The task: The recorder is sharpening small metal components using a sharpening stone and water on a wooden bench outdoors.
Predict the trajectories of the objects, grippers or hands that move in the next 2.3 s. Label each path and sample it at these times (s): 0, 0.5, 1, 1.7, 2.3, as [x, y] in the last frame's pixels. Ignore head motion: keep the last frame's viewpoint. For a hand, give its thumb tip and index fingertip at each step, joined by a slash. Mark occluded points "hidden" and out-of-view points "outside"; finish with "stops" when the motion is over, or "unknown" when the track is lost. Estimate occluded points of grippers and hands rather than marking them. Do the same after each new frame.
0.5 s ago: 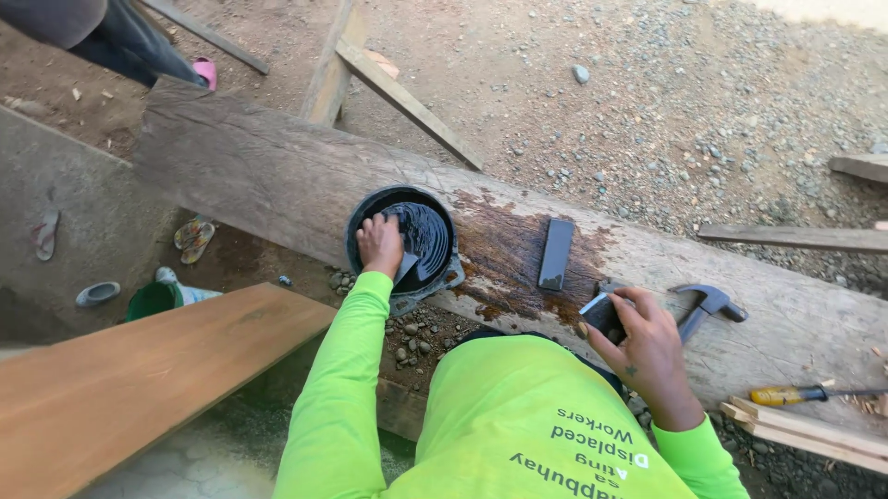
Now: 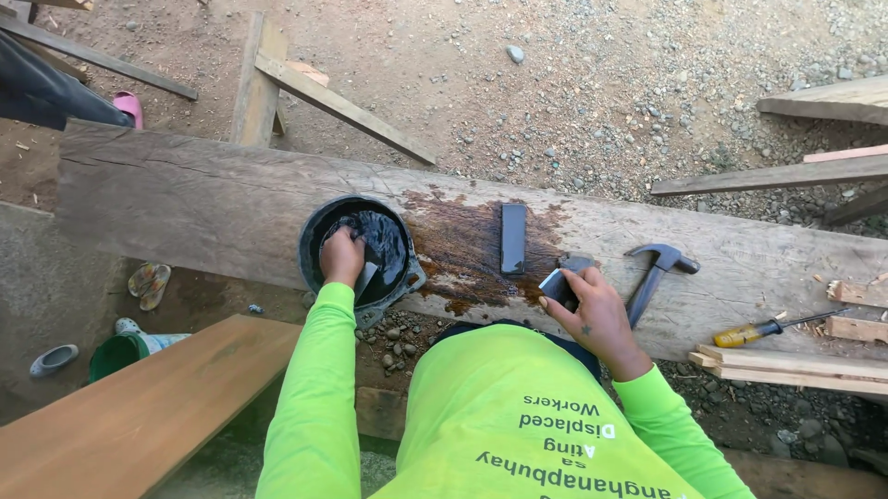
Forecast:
dark metal plane blade with shiny edge: [556, 287] [522, 268] [536, 286] [549, 284] [541, 282]
left hand: [360, 238]/[351, 235] [486, 243]/[490, 248] [508, 235]/[506, 226] [353, 216]/[363, 224] [521, 239]/[518, 229]
right hand: [546, 303]/[563, 271] [517, 286]/[534, 258] [529, 299]/[547, 279] [538, 289]/[552, 277] [546, 276]/[538, 280]

